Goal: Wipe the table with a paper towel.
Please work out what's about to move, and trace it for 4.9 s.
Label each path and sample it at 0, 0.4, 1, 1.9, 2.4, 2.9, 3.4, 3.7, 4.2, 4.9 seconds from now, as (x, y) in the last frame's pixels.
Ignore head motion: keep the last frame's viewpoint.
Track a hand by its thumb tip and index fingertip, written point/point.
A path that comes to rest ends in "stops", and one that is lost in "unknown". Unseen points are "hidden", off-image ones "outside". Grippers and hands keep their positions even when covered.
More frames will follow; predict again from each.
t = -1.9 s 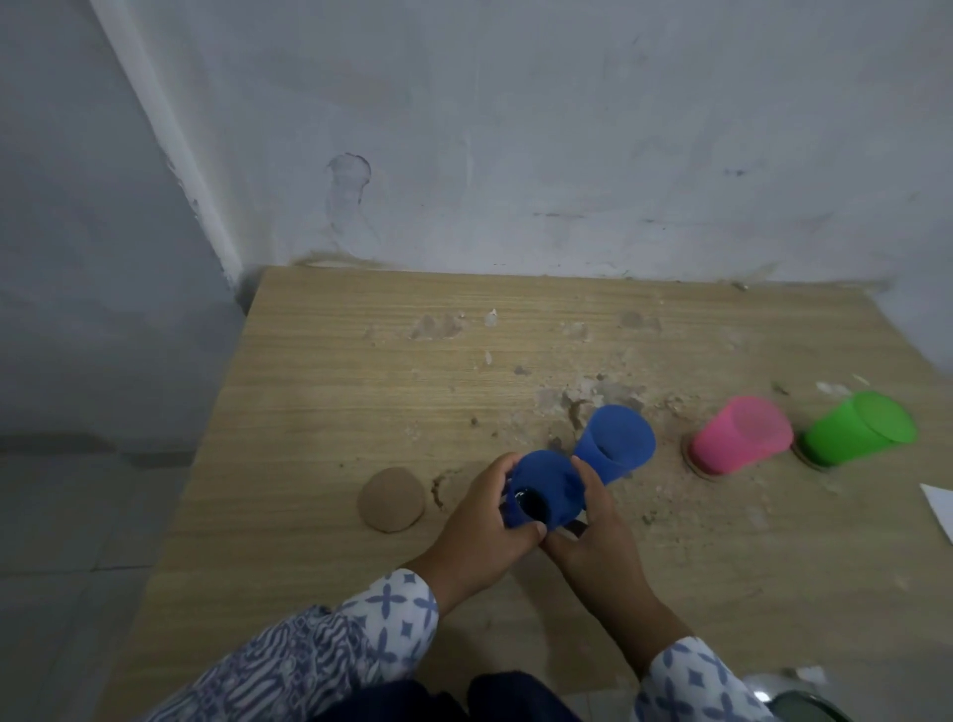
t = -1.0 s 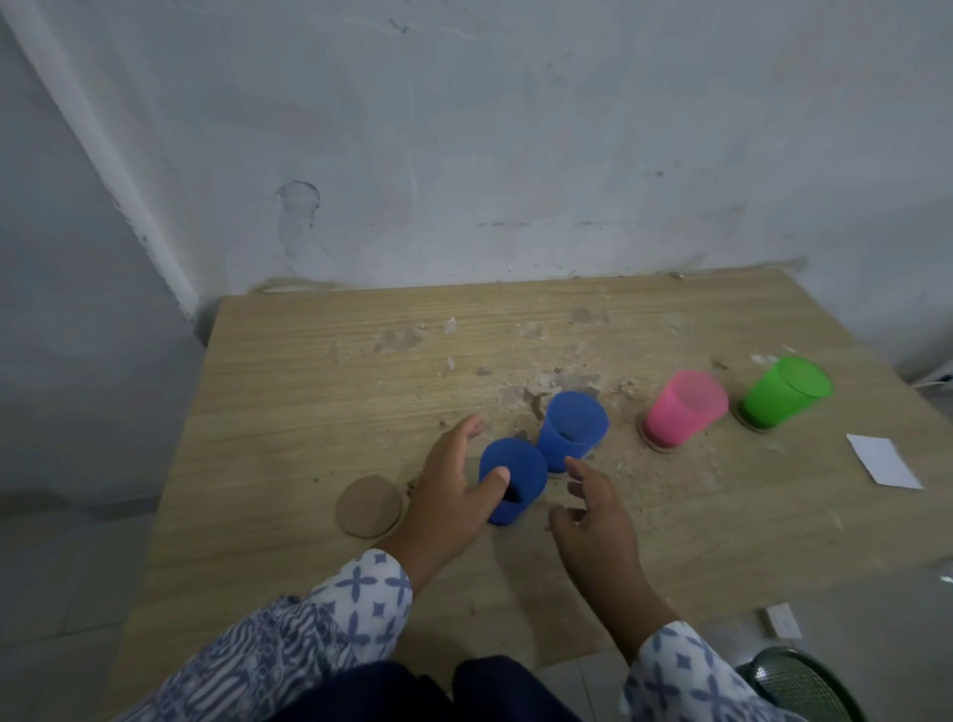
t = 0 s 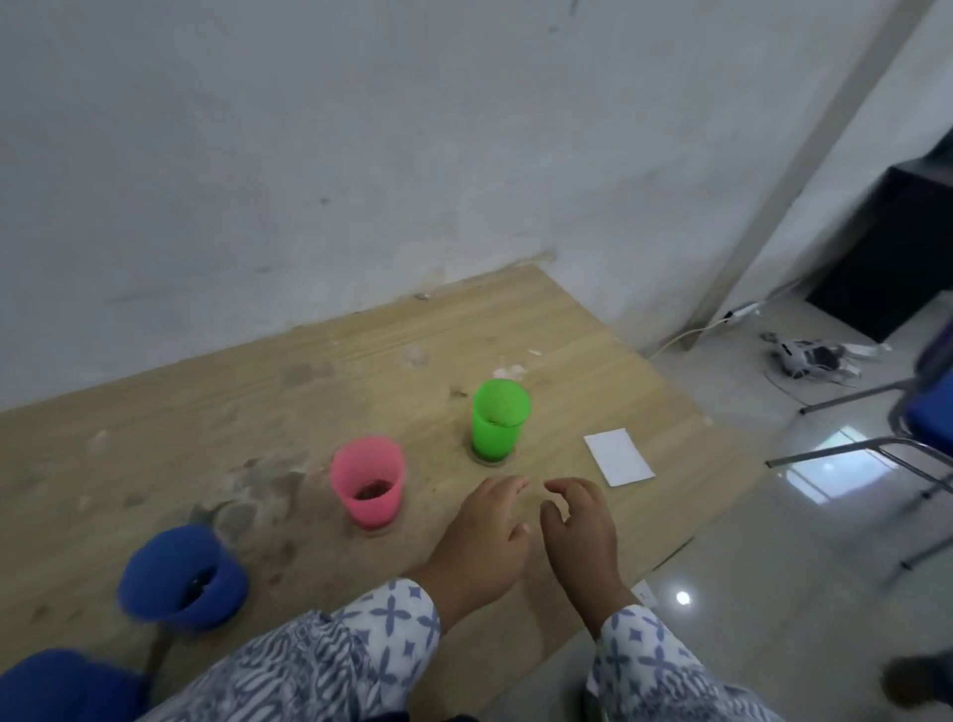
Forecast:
white paper towel: (618, 457) (617, 449) (582, 439) (316, 384) outside outside outside outside outside outside
left hand: (523, 517)/(527, 467) (574, 490)/(570, 455) (592, 445)/(570, 434) (288, 396)/(304, 380) outside outside outside outside outside outside
right hand: (550, 505)/(544, 487) (610, 476)/(608, 461) (603, 452)/(597, 452) (310, 410)/(299, 395) outside outside outside outside outside outside

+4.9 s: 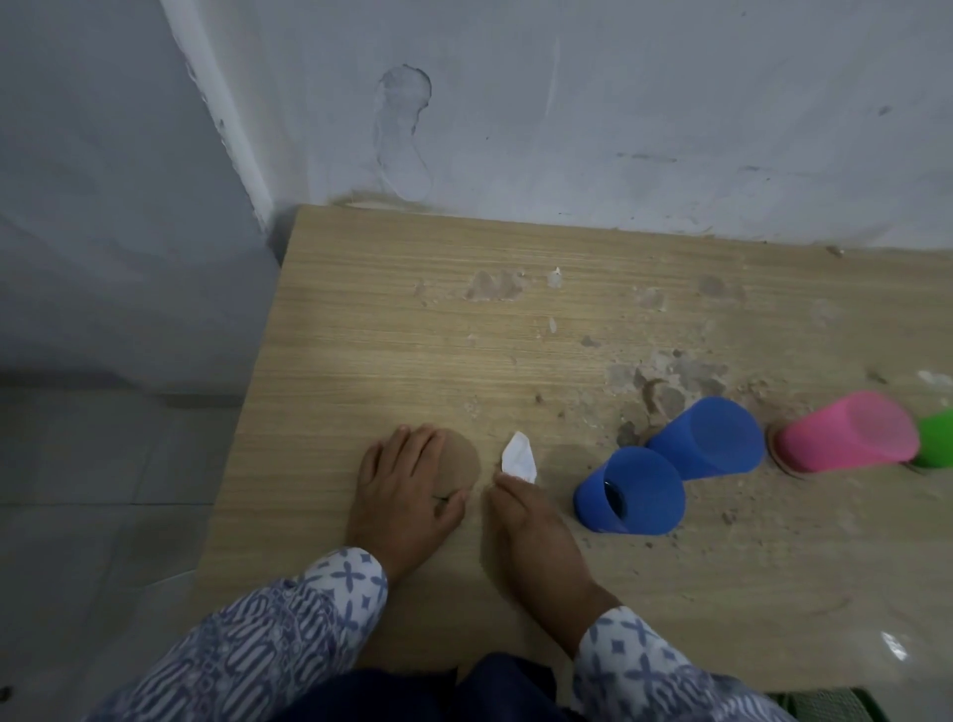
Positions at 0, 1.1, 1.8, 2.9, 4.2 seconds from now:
white paper towel: (518, 462) (512, 452) (505, 452) (533, 459) (538, 451)
right hand: (492, 538)/(489, 500) (505, 476)/(494, 463) (498, 482)/(491, 462) (514, 500)/(509, 469) (510, 494)/(516, 455)

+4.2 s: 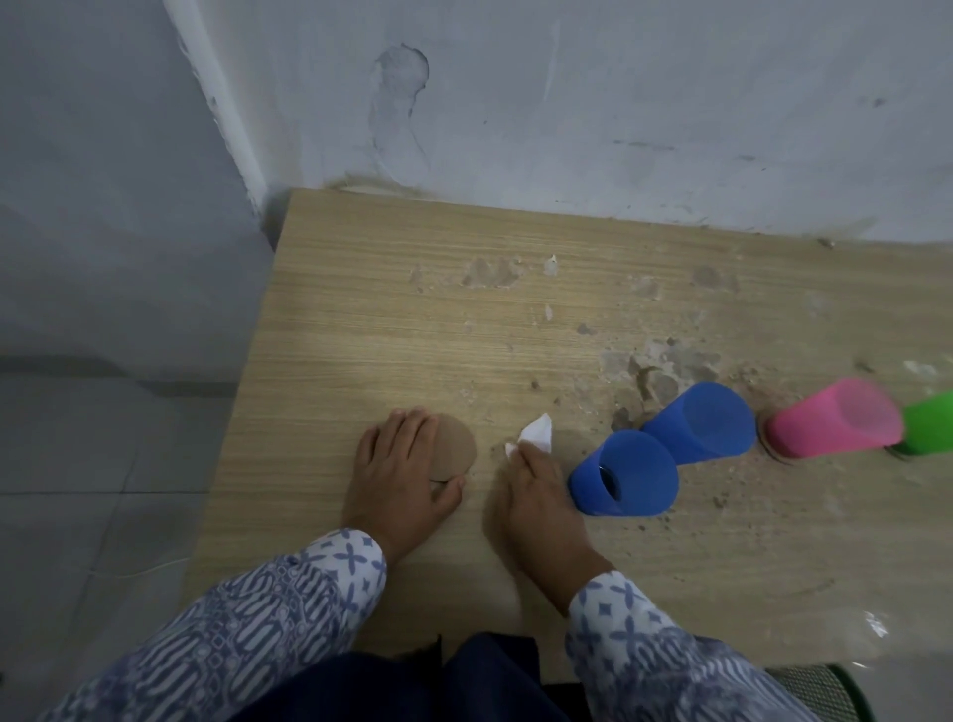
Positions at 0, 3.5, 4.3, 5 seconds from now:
white paper towel: (533, 436) (531, 432) (496, 431) (595, 394)
left hand: (457, 476)/(425, 423) (457, 476)/(426, 426) (483, 430)/(497, 416) (583, 392)/(615, 382)
right hand: (506, 478)/(511, 440) (510, 463)/(504, 447) (512, 443)/(505, 418) (623, 396)/(624, 380)

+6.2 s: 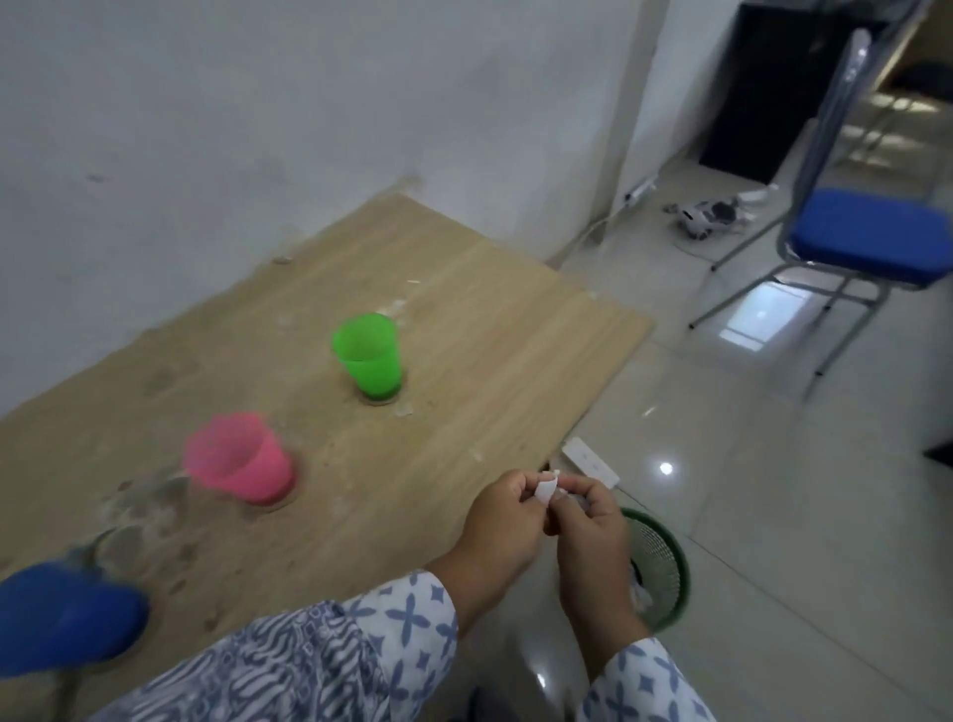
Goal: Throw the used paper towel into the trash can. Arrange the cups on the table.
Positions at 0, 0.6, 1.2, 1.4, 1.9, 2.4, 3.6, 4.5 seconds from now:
white paper towel: (546, 488) (647, 556) (660, 567) (657, 564) hidden hidden hidden hidden
left hand: (548, 490)/(563, 479) (643, 574)/(660, 564) (630, 572)/(623, 542) (625, 568)/(616, 539) (631, 494)/(623, 471) (572, 377)/(575, 348) outside outside
right hand: (552, 496)/(547, 486) (643, 562)/(641, 553) (649, 572)/(656, 557) (646, 568)/(651, 556) (641, 499)/(640, 481) (586, 389)/(580, 364) outside outside

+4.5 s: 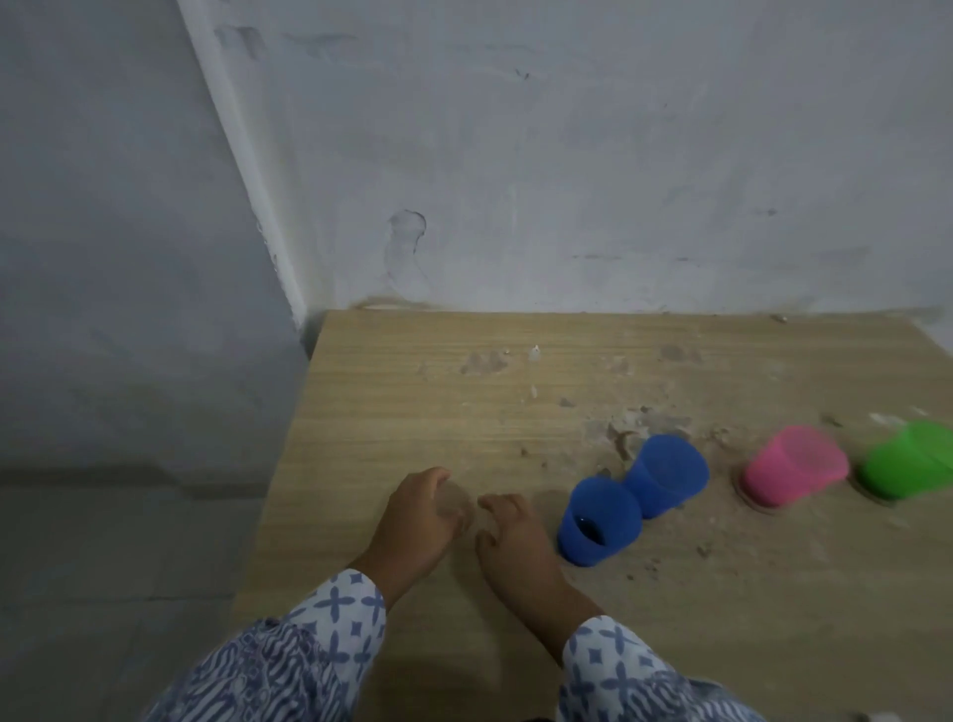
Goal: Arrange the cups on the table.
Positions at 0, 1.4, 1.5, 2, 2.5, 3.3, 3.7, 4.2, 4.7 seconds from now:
blue plastic cup: (599, 521) (599, 521) (599, 521) (599, 521) (595, 520) (541, 473) (513, 481) stops
round brown coaster: (453, 506) (500, 498) (501, 497) (507, 514) stops
left hand: (464, 508)/(448, 466) (508, 534)/(490, 479) (508, 533)/(489, 479) (503, 529)/(480, 459) (600, 557)/(577, 462) (559, 505)/(547, 442) (525, 513)/(516, 452) (524, 514)/(517, 454) (502, 503)/(486, 422)
right hand: (484, 526)/(476, 497) (488, 568)/(508, 526) (489, 568)/(509, 526) (497, 533)/(486, 490) (602, 552)/(657, 493) (535, 502)/(560, 449) (511, 512)/(534, 451) (507, 512)/(539, 455) (528, 503)/(563, 441)

